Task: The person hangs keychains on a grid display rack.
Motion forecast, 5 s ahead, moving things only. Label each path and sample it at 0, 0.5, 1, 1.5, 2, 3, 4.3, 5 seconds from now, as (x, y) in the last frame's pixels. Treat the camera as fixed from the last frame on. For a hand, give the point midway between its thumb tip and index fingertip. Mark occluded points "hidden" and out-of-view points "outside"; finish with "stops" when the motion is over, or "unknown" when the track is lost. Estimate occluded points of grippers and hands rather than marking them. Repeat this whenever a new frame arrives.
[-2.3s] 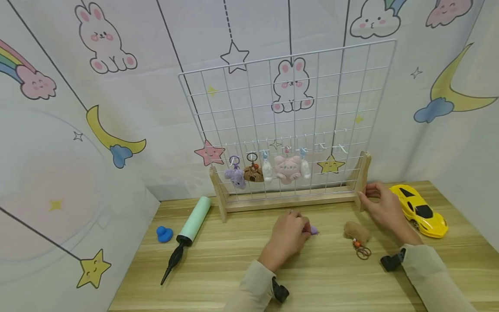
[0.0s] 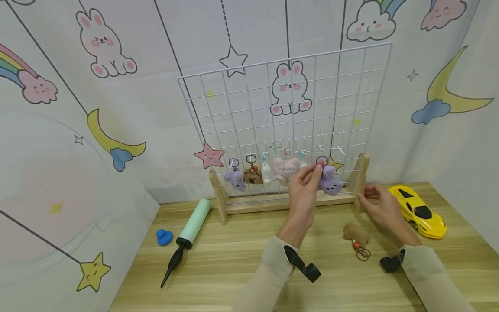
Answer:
purple plush keychain: (331, 181) (332, 175) (333, 176) (327, 177) (320, 165) stops
brown capybara plush keychain: (356, 234) (356, 234) (356, 234) (356, 234) (356, 234) (330, 225) (331, 222) (333, 214)
left hand: (316, 165) (316, 158) (315, 159) (312, 177) (339, 219) (320, 237) (321, 201) (324, 192)

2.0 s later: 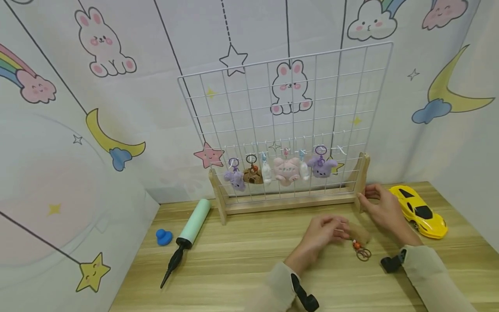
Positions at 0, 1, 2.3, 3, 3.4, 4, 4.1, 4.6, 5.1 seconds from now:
brown capybara plush keychain: (358, 235) (331, 225) (332, 222) (333, 213) (338, 206) (349, 190) (350, 186) (349, 181) (346, 177)
left hand: (339, 219) (321, 237) (321, 201) (325, 192) (331, 179) (340, 157) (341, 155) (337, 152) (334, 160)

